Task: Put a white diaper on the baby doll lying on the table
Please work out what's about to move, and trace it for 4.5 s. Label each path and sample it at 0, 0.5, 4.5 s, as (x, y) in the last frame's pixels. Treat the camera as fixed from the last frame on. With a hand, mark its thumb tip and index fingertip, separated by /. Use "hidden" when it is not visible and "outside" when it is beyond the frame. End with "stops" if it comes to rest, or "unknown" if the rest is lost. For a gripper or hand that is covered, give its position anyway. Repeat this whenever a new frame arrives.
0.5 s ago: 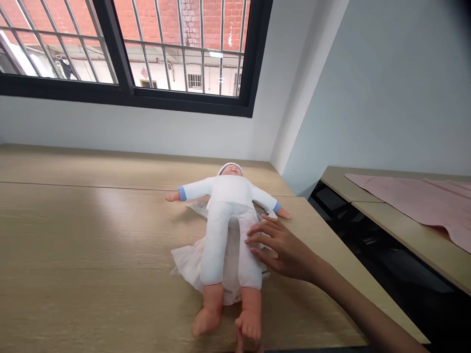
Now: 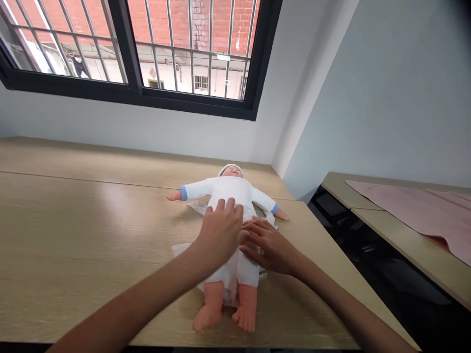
baby doll in white outfit: (231, 214) (231, 210) (235, 204)
white diaper with orange print: (227, 253) (227, 253) (237, 211)
left hand: (242, 231)/(238, 225) (228, 225)/(224, 210) (219, 201)/(213, 205)
right hand: (242, 250)/(240, 248) (243, 229)/(247, 213) (251, 194)/(254, 191)

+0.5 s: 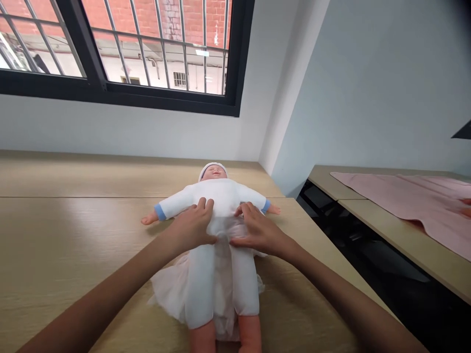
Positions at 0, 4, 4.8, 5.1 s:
baby doll in white outfit: (219, 218) (224, 210) (221, 205) (217, 209)
white diaper with orange print: (221, 263) (226, 217) (221, 212) (218, 212)
left hand: (217, 236)/(211, 220) (205, 208)/(198, 214) (246, 281)/(270, 247) (224, 282)/(257, 254)
right hand: (234, 239)/(237, 219) (241, 197)/(243, 192) (239, 198)/(241, 193) (256, 203)/(253, 198)

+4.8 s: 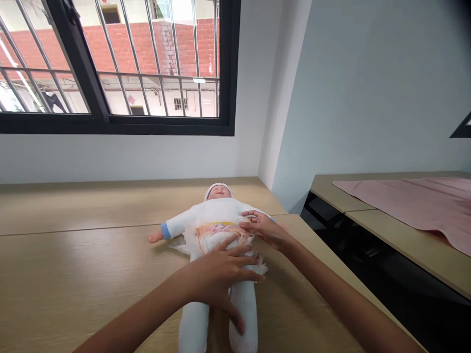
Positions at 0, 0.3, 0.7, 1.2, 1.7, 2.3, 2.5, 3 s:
left hand: (252, 331)/(276, 285) (225, 333)/(261, 294) (225, 306)/(250, 302) (224, 302)/(240, 296) (224, 301)/(243, 297) (221, 300)/(246, 296) (224, 299)/(246, 297) (224, 309)/(251, 301)
right hand: (239, 223)/(241, 216) (257, 229)/(254, 222) (252, 303)/(251, 288) (248, 278)/(240, 269) (254, 256)/(253, 257) (260, 247)/(259, 247) (248, 247)/(241, 249) (248, 234)/(247, 233)

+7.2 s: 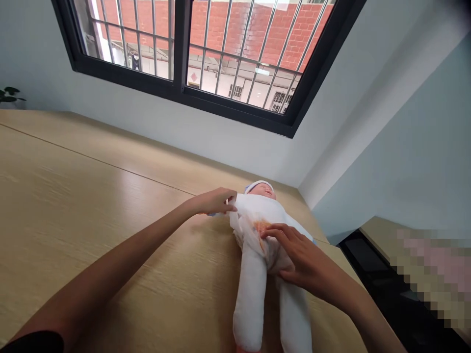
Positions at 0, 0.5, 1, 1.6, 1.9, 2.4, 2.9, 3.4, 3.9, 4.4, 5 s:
white diaper with orange print: (263, 239) (263, 239) (263, 239) (265, 239) (266, 239) (269, 244) (262, 242) (267, 242) (270, 242) (275, 245) (277, 244)
left hand: (236, 210)/(228, 208) (235, 239)/(233, 235) (247, 242)/(244, 224) (232, 241)/(234, 235) (224, 225)/(228, 225) (216, 223)/(222, 219) (226, 230)/(225, 220) (255, 228)/(249, 222) (276, 227)/(263, 224) (269, 226)/(269, 223) (266, 223)/(268, 226)
right hand: (292, 269)/(262, 242) (291, 267)/(266, 246) (293, 266)/(267, 246) (293, 265)/(268, 244) (274, 267)/(257, 254) (231, 253)/(229, 248) (242, 227)/(236, 225) (257, 254)/(252, 227) (256, 259)/(257, 211) (285, 239)/(278, 204) (305, 224)/(302, 222)

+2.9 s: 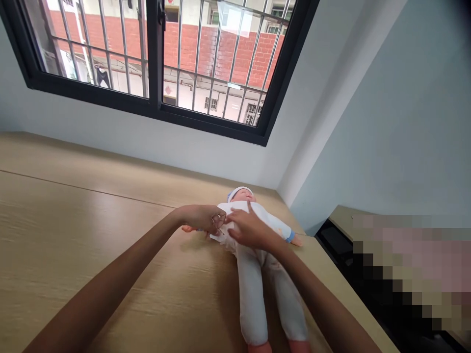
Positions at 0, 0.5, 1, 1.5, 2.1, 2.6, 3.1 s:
white diaper with orange print: (250, 243) (254, 242) (257, 242) (262, 244) (264, 243) (261, 246) (259, 247)
left hand: (218, 238)/(216, 229) (243, 231)/(237, 227) (260, 228)/(249, 227) (255, 228)/(254, 226) (251, 226)/(254, 228) (253, 233)/(246, 229) (254, 236)/(247, 235)
right hand: (232, 233)/(226, 233) (247, 255)/(240, 232) (247, 260)/(244, 217) (269, 237)/(260, 207) (283, 221)/(281, 221) (268, 232)/(266, 228) (266, 232)/(267, 233)

